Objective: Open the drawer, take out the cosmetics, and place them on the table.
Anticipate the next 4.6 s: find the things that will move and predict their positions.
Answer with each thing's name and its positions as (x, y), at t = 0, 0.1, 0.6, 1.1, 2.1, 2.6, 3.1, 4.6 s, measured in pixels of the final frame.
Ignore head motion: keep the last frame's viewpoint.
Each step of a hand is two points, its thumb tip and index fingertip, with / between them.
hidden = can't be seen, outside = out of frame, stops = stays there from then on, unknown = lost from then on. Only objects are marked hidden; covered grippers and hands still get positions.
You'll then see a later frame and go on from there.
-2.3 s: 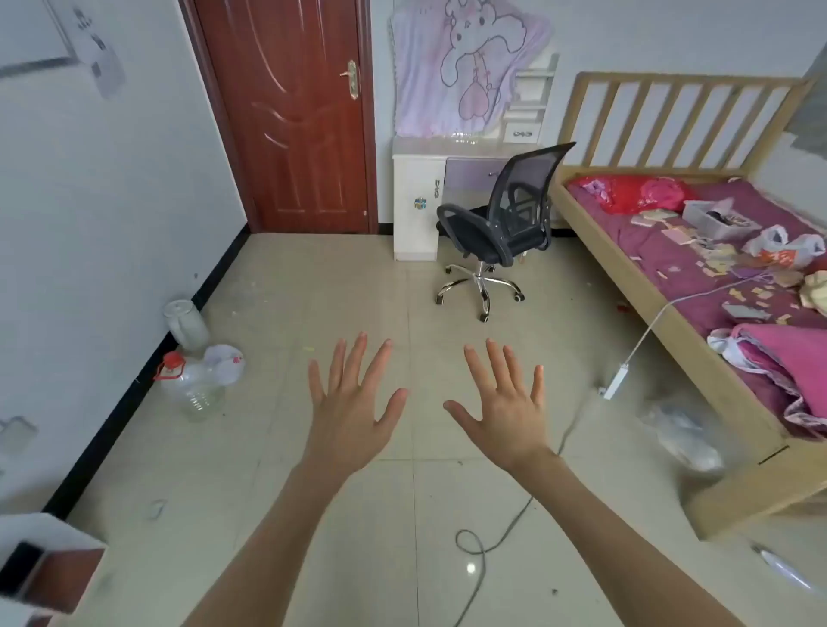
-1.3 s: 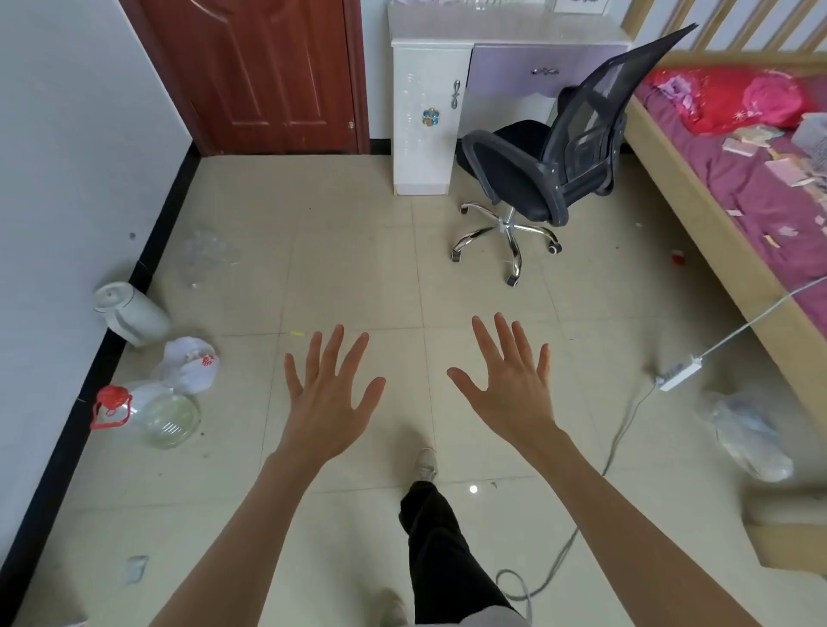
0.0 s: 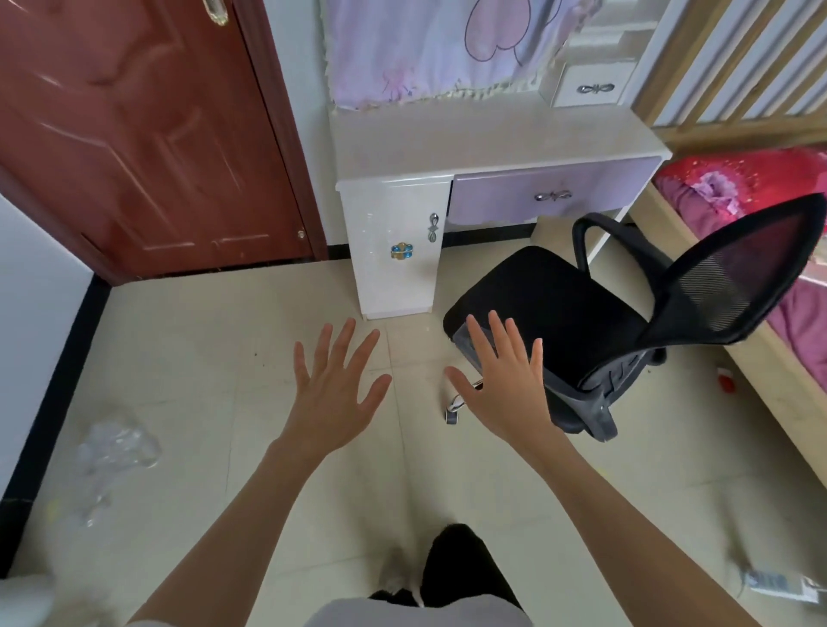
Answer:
lilac desk drawer: (549, 191) (549, 191) (549, 191) (549, 191) (553, 179) (554, 173) (554, 169) (549, 191)
black office chair: (601, 323) (601, 323) (601, 323) (601, 323) (601, 323) (601, 323) (576, 314) (570, 302)
left hand: (384, 374)/(373, 326) (395, 343)/(385, 300) (455, 207)/(452, 176) (473, 173)/(480, 157) (510, 160)/(518, 162) stops
right hand: (447, 362)/(470, 311) (454, 327)/(478, 282) (496, 205)/(515, 180) (507, 183)/(529, 173) (550, 195)/(548, 192) (561, 184)/(554, 188) (591, 218)/(590, 232) (573, 180)/(561, 188)

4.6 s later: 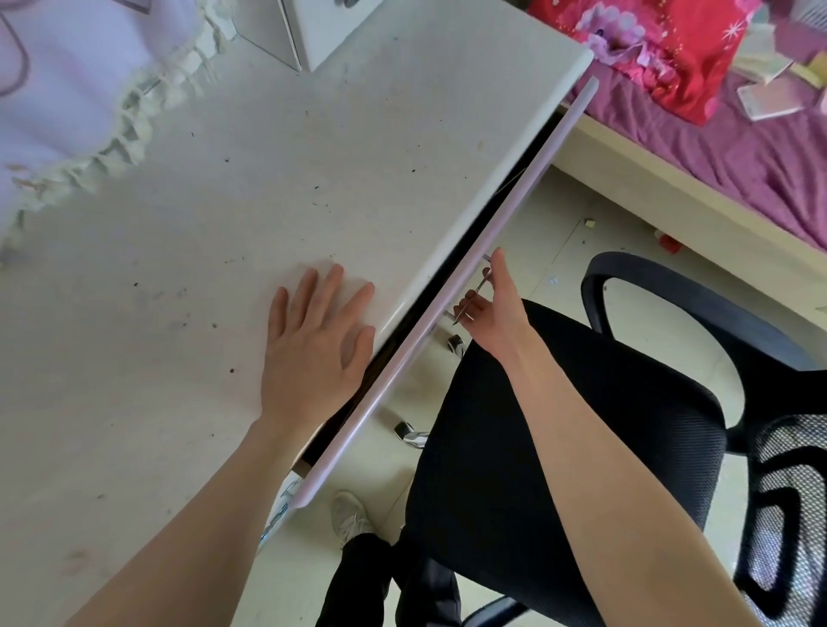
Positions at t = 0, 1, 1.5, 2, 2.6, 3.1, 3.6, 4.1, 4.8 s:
lilac desk drawer: (452, 287) (485, 329) (478, 334) (481, 344) (487, 339) stops
dark rectangular makeup palette: hidden (417, 331) (417, 331) (417, 331) (417, 331) (417, 331) (426, 323) (443, 320) (435, 367)
square foundation bottle with black cap: hidden (487, 360) (487, 360) (487, 360) (487, 360) (477, 362) (479, 352) (487, 351) (494, 314)
left hand: (363, 326)/(363, 289) (370, 328)/(364, 287) (371, 331)/(365, 289) (371, 332)/(364, 289) (392, 384)/(389, 330) (429, 365)/(401, 330) (439, 337)/(388, 332) (452, 336)/(413, 339) (422, 373)/(407, 364)
right hand: (488, 249)/(470, 266) (551, 299)/(512, 309) (497, 363)/(498, 353) (512, 380)/(518, 388) (535, 395)/(536, 374) (482, 350)/(465, 329) (488, 346)/(469, 320) (491, 341)/(473, 327) (481, 310)/(484, 291)

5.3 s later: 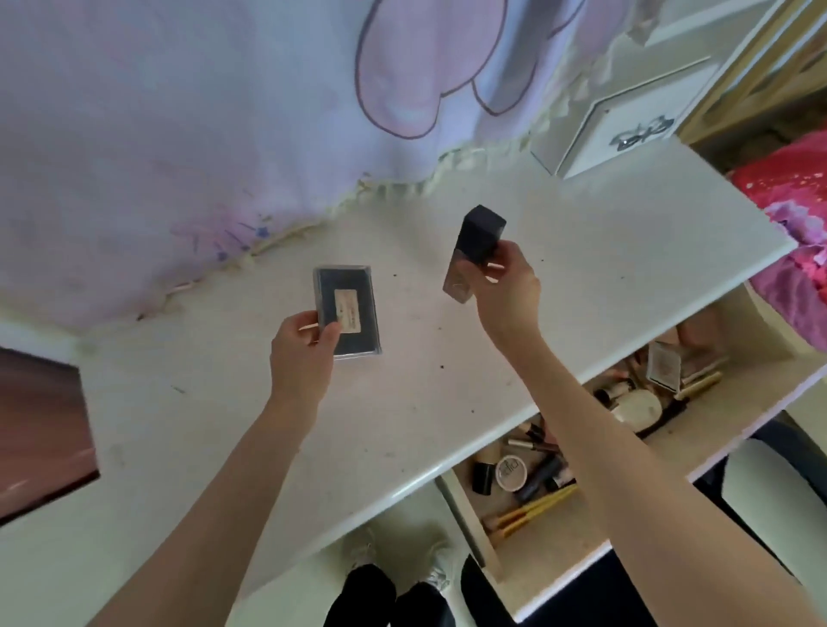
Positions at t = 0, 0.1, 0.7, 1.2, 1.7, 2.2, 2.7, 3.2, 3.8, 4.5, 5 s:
dark rectangular makeup palette: (348, 310) (313, 300) (259, 286) (256, 278) (249, 283) stops
square foundation bottle with black cap: (473, 252) (443, 230) (390, 193) (385, 200) stops
small round white compact: (512, 473) (512, 473) (512, 473) (512, 473) (512, 473) (512, 473) (508, 467) (511, 470) (521, 480) (494, 372) (468, 281)
pink blush compact: (632, 443) (632, 443) (632, 443) (632, 443) (632, 443) (632, 443) (608, 437) (599, 441) (599, 442) (647, 373) (536, 248)
slim brown lip gloss with silver cap: (532, 445) (532, 445) (532, 445) (532, 445) (532, 445) (532, 445) (532, 445) (531, 443) (543, 425) (588, 338) (512, 239)
left hand: (335, 319)/(321, 312) (298, 309)/(288, 303) (250, 296)/(231, 282) (252, 311)/(231, 274) (457, 437)/(460, 396) (511, 493)/(524, 464) (513, 489)/(521, 456) (495, 495)/(516, 468) (516, 507)/(527, 472) (502, 393)/(498, 351) (473, 295)/(471, 267)
right hand: (462, 261)/(475, 248) (435, 238)/(446, 227) (381, 205)/(394, 196) (389, 242)/(415, 218) (496, 412)/(501, 369) (574, 457)/(568, 422) (563, 448)/(559, 410) (556, 452)/(554, 420) (570, 439)/(559, 419) (596, 376)/(604, 340) (544, 266)/(536, 243)

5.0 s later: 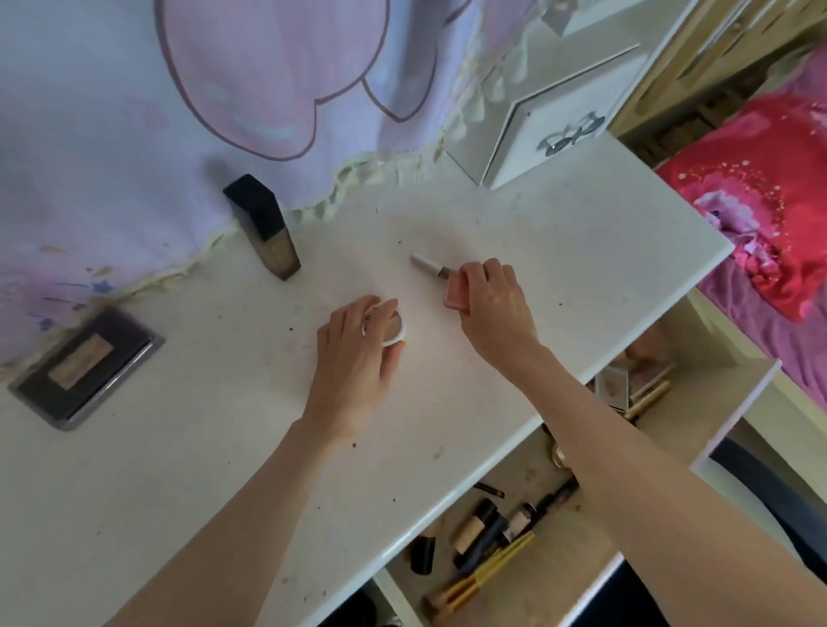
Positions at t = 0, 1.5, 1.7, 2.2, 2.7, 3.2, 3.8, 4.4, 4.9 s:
small round white compact: (386, 326) (289, 380) (162, 446) (9, 457) (3, 452) stops
pink blush compact: (457, 291) (379, 367) (280, 401) (116, 417) (128, 418) stops
slim brown lip gloss with silver cap: (437, 269) (438, 225) stops
cream oval bottle with shiny cap: (583, 436) (583, 436) (583, 436) (583, 436) (583, 436) (583, 436) (569, 443) (545, 466) (578, 488)
navy lipstick tube: (481, 544) (481, 544) (481, 544) (481, 544) (481, 544) (481, 544) (497, 525) (497, 526) (518, 564)
beige concealer tube with black cap: (474, 526) (474, 526) (474, 526) (474, 526) (474, 526) (474, 526) hidden hidden (502, 549)
left hand: (394, 344)/(389, 309) (297, 404)/(287, 374) (182, 474)/(160, 447) (22, 491)/(2, 461) (155, 532)/(135, 469) (469, 614)/(476, 557) (494, 535)/(491, 491) (493, 533)/(487, 509) (513, 550)/(515, 522)
right hand: (477, 297)/(466, 269) (374, 385)/(381, 327) (276, 424)/(279, 368) (116, 450)/(104, 407) (242, 501)/(259, 436) (526, 540)/(530, 485) (581, 452)/(580, 414) (550, 476)/(544, 439) (569, 496)/(573, 473)

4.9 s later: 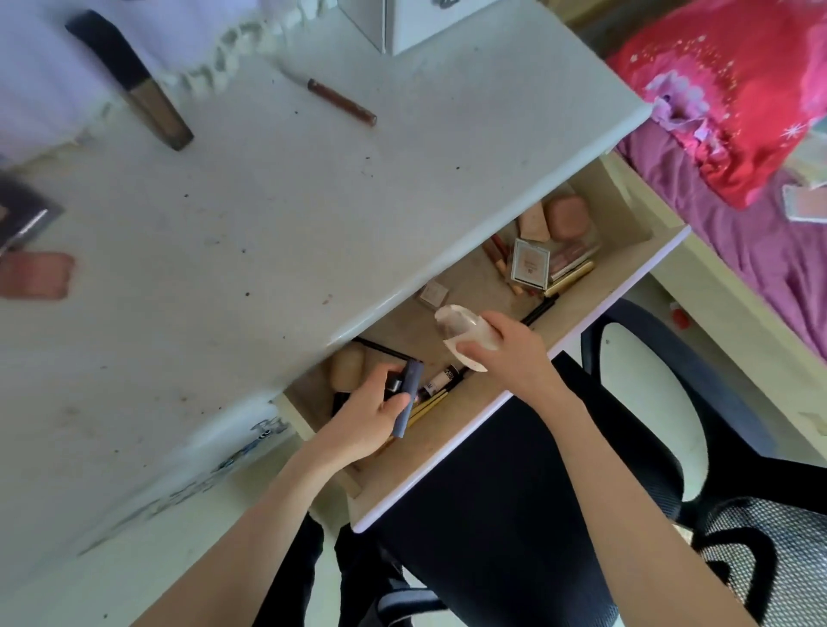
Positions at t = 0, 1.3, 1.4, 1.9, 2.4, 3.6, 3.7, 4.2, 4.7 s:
slim brown lip gloss with silver cap: (333, 97) (333, 97) (333, 97) (346, 109) (449, 97) stops
cream oval bottle with shiny cap: (467, 335) (156, 167) stops
navy lipstick tube: (407, 398) (174, 251) (209, 254) (322, 177) (437, 72) (432, 79) stops
beige concealer tube with black cap: (392, 385) (152, 266) (185, 266) (302, 169) (424, 63) stops
small pale tube with black cap: (462, 303) (462, 303) (462, 303) (462, 303) (462, 303) (462, 303) (462, 303) (462, 303) (475, 354)
pale pink lip tube: (453, 293) (453, 293) (453, 293) (453, 293) (453, 293) (453, 293) (453, 293) (453, 293) (463, 347)
left hand: (406, 390)/(412, 369) (162, 239)/(157, 227) (200, 244)/(193, 229) (313, 157)/(294, 142) (434, 64)/(416, 51) (380, 254)/(382, 217) (374, 293)/(377, 251) (366, 439)/(384, 409) (434, 383)/(443, 366)
right hand: (458, 342)/(465, 325) (182, 198)/(188, 150) (243, 178)/(239, 140) (379, 119)/(376, 116) (444, 113)/(447, 110) (431, 251)/(444, 212) (423, 292)/(437, 246) (468, 383)/(455, 353) (485, 347)/(472, 329)

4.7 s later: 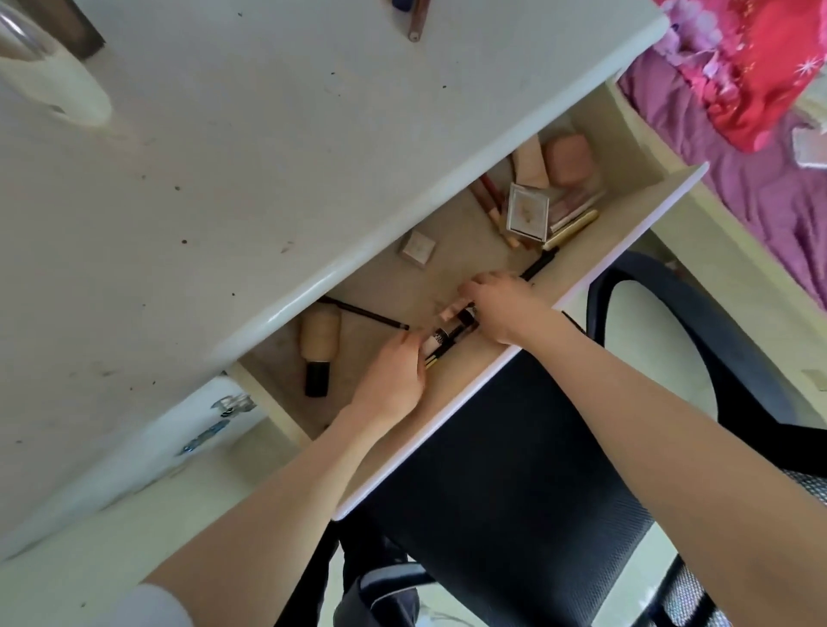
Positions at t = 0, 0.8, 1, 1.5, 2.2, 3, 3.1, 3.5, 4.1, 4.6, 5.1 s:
small pale tube with black ends: (433, 343) (415, 351) (395, 354) (388, 376) (390, 341) (396, 37) (409, 31) (459, 28) (443, 15) stops
small pale tube with black cap: (468, 315) hidden hidden hidden (455, 322) (475, 14) outside (490, 11) (462, 21) stops
pale pink lip tube: (454, 308) (444, 323) (445, 328) (436, 351) (433, 310) outside outside outside (480, 19) (475, 26) (475, 26)
thin black makeup brush: (455, 336) (447, 342) (445, 345) (509, 311) (457, 330) (464, 93) (450, 69) (430, 6) stops
left hand: (422, 349)/(432, 330) (415, 363)/(415, 345) (400, 367)/(402, 353) (392, 382)/(399, 381) (402, 352)/(413, 338) (395, 19)/(391, 29) (410, 7)/(403, 19) (453, 16)/(441, 29) (417, 54)/(435, 33) (435, 64)/(430, 15) (442, 182)/(442, 113)
right hand: (479, 308)/(463, 288) (462, 317)/(447, 324) (459, 322)/(448, 331) (458, 346)/(455, 354) (459, 315)/(476, 330) (476, 5)/(465, 8) outside outside (480, 31)/(469, 58) (472, 62)/(476, 37) (486, 193)/(497, 145)

